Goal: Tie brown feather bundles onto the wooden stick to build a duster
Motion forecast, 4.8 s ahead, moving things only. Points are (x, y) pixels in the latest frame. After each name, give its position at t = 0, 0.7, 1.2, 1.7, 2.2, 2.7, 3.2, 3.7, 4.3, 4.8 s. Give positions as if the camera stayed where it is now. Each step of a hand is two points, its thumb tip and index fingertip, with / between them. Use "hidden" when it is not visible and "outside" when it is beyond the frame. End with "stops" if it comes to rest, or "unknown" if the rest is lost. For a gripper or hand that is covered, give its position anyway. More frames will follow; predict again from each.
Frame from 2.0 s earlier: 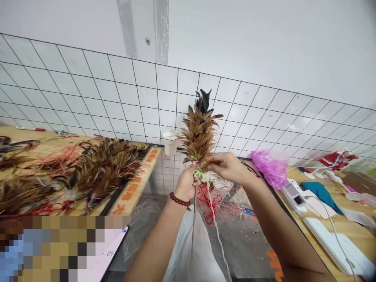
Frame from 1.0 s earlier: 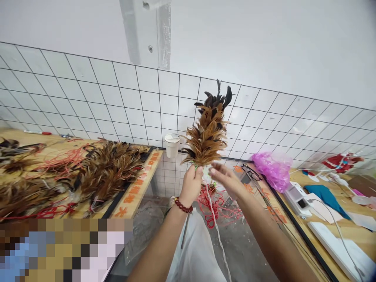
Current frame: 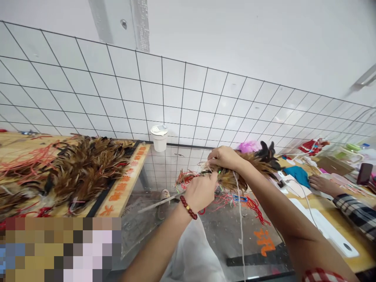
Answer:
feather duster on wooden stick: (238, 171) (210, 131) (187, 128) (148, 117) (150, 110) (162, 115) (170, 119) (180, 122) (202, 134) (206, 136)
white string: (240, 208) (244, 202) (212, 213) (181, 193) stops
small brown feather bundle: (186, 178) (186, 178) (186, 178) (186, 178) (197, 179) (207, 192) (207, 211) (228, 177) (212, 161) (209, 159)
left hand: (217, 183)/(216, 179) (191, 162)/(182, 169) (177, 154)/(182, 158) (151, 149)/(158, 153) (151, 148)/(159, 152) (163, 147)/(168, 152) (169, 148)/(174, 152) (177, 151)/(183, 156) (197, 156)/(197, 164) unknown
right hand: (209, 161)/(210, 162) (242, 187)/(239, 185) (206, 171)/(203, 179) (208, 175)/(206, 175) (179, 183)/(176, 182) (218, 192)/(219, 190) (228, 195)/(223, 195) (226, 181)/(225, 179) (206, 165)/(211, 162) (201, 161)/(206, 160)

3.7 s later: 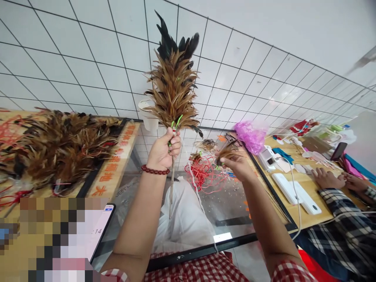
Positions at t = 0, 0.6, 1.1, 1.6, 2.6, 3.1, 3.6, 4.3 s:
feather duster on wooden stick: (173, 94) (199, 109) (204, 112) (202, 111) (213, 126) (242, 141) (231, 136) (195, 100)
white string: (197, 192) (197, 192) (197, 192) (211, 193) (229, 194) (232, 192) (294, 176) (219, 195)
small brown feather bundle: (227, 155) (213, 138) (208, 137) hidden hidden hidden hidden hidden
left hand: (171, 130)/(177, 134) (193, 134)/(193, 143) unknown
right hand: (223, 160)/(222, 158) (204, 143)/(209, 140) (197, 140)/(202, 139) (201, 153)/(197, 156) (207, 149)/(204, 153) (209, 143)/(208, 146) (253, 158)/(259, 159) (204, 163)/(200, 157)

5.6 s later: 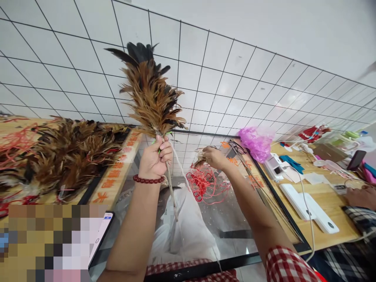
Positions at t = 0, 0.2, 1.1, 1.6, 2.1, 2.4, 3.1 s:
feather duster on wooden stick: (154, 102) (162, 106) (199, 121) (206, 120) (201, 117) (241, 142) (215, 167)
white string: (188, 184) (188, 184) (188, 184) (188, 184) (224, 208) (236, 211) (267, 220)
small brown feather bundle: (201, 161) (210, 148) (202, 143) (206, 143) hidden hidden hidden
left hand: (161, 136)/(166, 139) (169, 138)/(173, 141) (194, 144)/(195, 152) (198, 150)/(193, 157) (192, 150)/(188, 155) (202, 165)/(204, 164) (185, 168)/(182, 171)
right hand: (206, 159)/(202, 160) (213, 154)/(216, 158) (197, 146)/(195, 146) (197, 148)/(198, 145) (205, 158)/(203, 163) (208, 148)/(206, 150) (247, 167)/(248, 170)

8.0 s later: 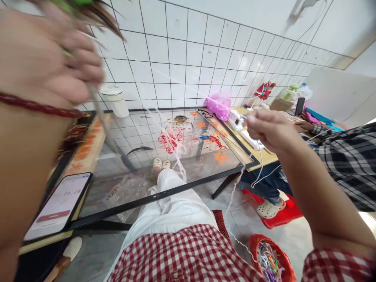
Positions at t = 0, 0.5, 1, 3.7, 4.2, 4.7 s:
feather duster on wooden stick: hidden hidden (150, 0) hidden (218, 69) (121, 29)
white string: (211, 99) (202, 126) (188, 164) (197, 115) (209, 163) (207, 176)

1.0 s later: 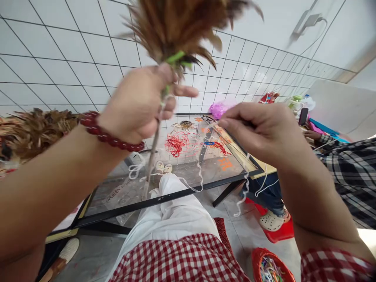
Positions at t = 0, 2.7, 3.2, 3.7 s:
feather duster on wooden stick: (179, 23) hidden (231, 81) (149, 44)
white string: (200, 166) (204, 120) (220, 166) (214, 180)
right hand: (222, 123)/(222, 130) (274, 156)/(280, 168) (213, 115)/(215, 125) (217, 151)/(215, 154)

